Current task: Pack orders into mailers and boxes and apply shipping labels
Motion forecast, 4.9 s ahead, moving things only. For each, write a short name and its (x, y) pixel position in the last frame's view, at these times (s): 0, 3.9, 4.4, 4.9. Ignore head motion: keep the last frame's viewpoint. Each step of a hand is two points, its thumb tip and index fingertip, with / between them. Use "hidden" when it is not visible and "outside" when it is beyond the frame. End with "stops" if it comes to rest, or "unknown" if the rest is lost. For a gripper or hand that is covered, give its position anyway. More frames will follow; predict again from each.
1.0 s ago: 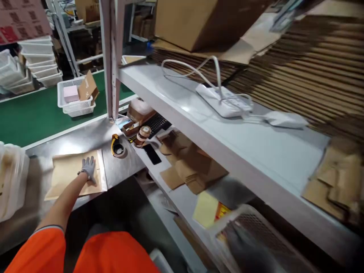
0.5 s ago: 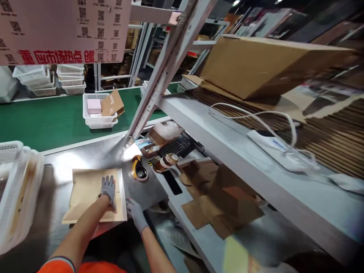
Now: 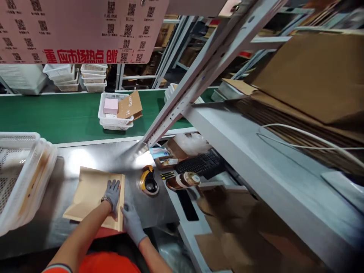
brown kraft padded mailer: (96, 198) (107, 188) stops

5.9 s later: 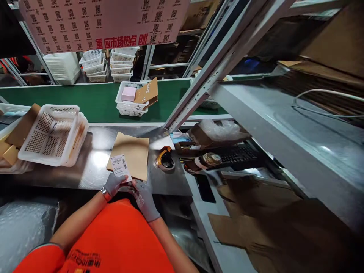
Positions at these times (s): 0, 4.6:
white shipping label: (121, 168) (132, 166)
left hand: (129, 175)/(126, 174) (97, 176)/(98, 178)
right hand: (132, 179)/(129, 183) (132, 164)/(132, 165)

